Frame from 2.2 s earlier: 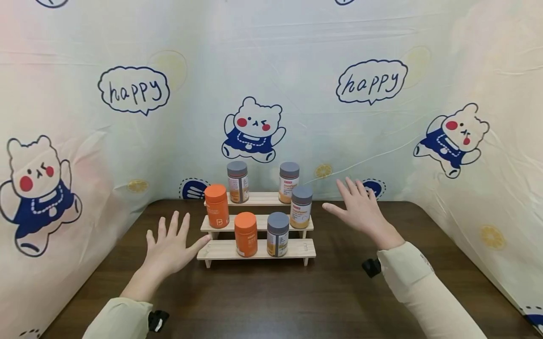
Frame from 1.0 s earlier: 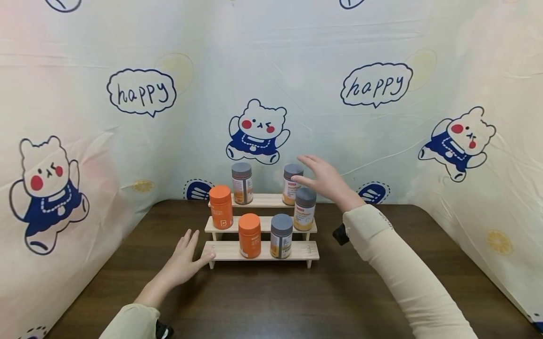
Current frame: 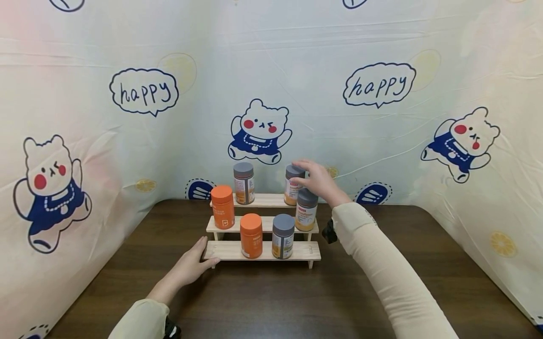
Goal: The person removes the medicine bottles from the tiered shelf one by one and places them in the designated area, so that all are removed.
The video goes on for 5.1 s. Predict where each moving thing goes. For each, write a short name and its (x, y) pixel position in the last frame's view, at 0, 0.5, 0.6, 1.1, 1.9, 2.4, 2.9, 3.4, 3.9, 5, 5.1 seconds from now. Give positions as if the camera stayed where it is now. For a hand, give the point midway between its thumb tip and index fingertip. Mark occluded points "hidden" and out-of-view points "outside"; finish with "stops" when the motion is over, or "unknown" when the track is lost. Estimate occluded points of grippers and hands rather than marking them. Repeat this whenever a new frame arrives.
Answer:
gray-capped medicine bottle: (294, 185) (293, 185) (293, 185) (292, 184) (297, 181) (312, 168) (327, 169) (342, 188) (341, 209) (339, 224) (339, 224)
right hand: (283, 171) (284, 172) (284, 171) (285, 171) (291, 167) (307, 155) (323, 155) (338, 175) (336, 197) (332, 213) (332, 213)

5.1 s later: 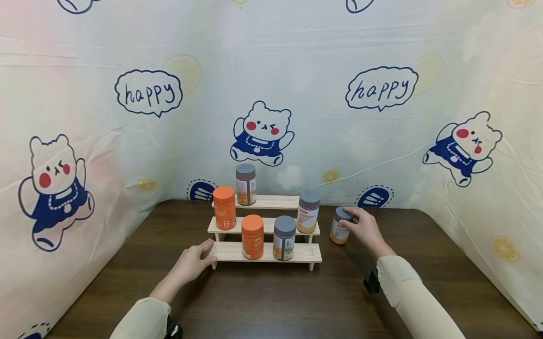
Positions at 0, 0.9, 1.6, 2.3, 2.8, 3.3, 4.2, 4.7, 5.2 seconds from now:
gray-capped medicine bottle: (246, 185) (246, 185) (246, 185) (246, 185) (246, 185) (246, 185) (245, 185) (245, 185) (253, 174)
right hand: (334, 215) (335, 198) (310, 166) (269, 154) (245, 160) (234, 164) (231, 170) (231, 170) (241, 158)

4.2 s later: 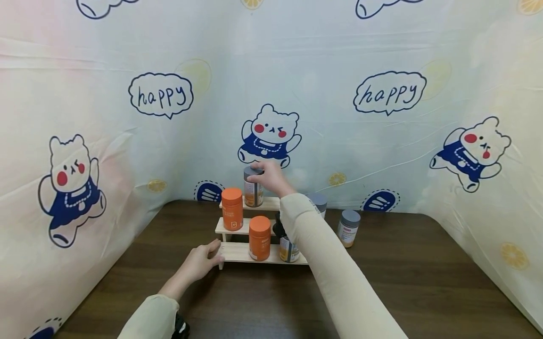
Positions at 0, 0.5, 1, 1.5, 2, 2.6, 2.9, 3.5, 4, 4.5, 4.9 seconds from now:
gray-capped medicine bottle: (253, 186) (253, 187) (261, 175) (277, 169) (306, 168) (351, 176) (369, 187) (383, 211) (377, 229) stops
right hand: (240, 171) (240, 171) (250, 160) (269, 153) (301, 150) (350, 159) (367, 170) (381, 199) (373, 216) stops

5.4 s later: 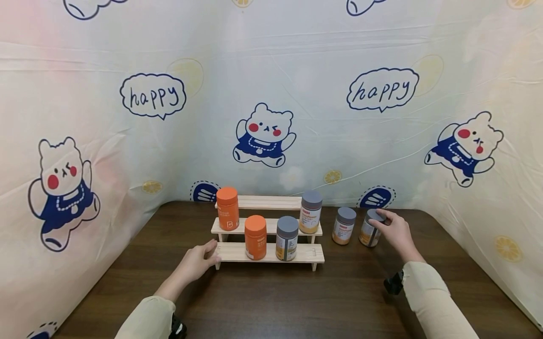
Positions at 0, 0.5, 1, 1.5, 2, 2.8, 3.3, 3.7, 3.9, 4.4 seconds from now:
gray-capped medicine bottle: (310, 212) (310, 212) (310, 212) (310, 212) (310, 212) (310, 212) (311, 211) (323, 205) (330, 201) (360, 195)
right hand: (366, 214) (365, 199) (343, 190) (318, 193) (306, 198) (303, 199) (306, 198) (319, 191) (326, 188) (359, 179)

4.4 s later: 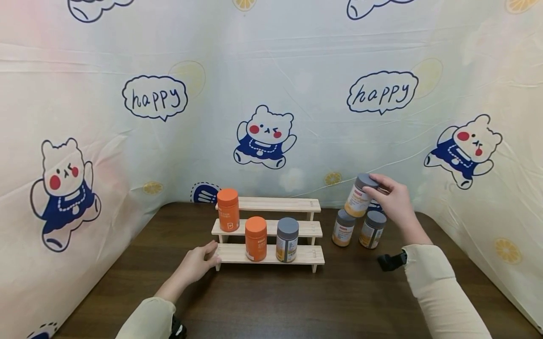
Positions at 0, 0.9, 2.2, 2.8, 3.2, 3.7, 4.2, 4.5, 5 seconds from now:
gray-capped medicine bottle: (361, 196) (408, 205) (400, 230) stops
right hand: (360, 180) (409, 192) (398, 219) (397, 219) (399, 213) (382, 189) (341, 175) (317, 174) (285, 174)

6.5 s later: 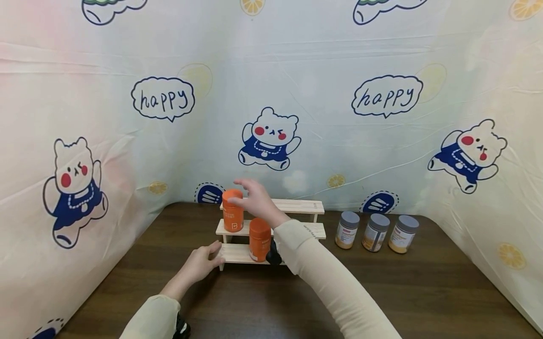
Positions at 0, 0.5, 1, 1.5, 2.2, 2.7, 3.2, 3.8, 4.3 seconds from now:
orange medicine bottle: (233, 211) (233, 211) (234, 211) (235, 209) (252, 191) (283, 177) (317, 175) (362, 172) (389, 188)
right hand: (221, 190) (219, 197) (219, 197) (221, 195) (242, 176) (276, 162) (312, 159) (360, 156) (390, 171)

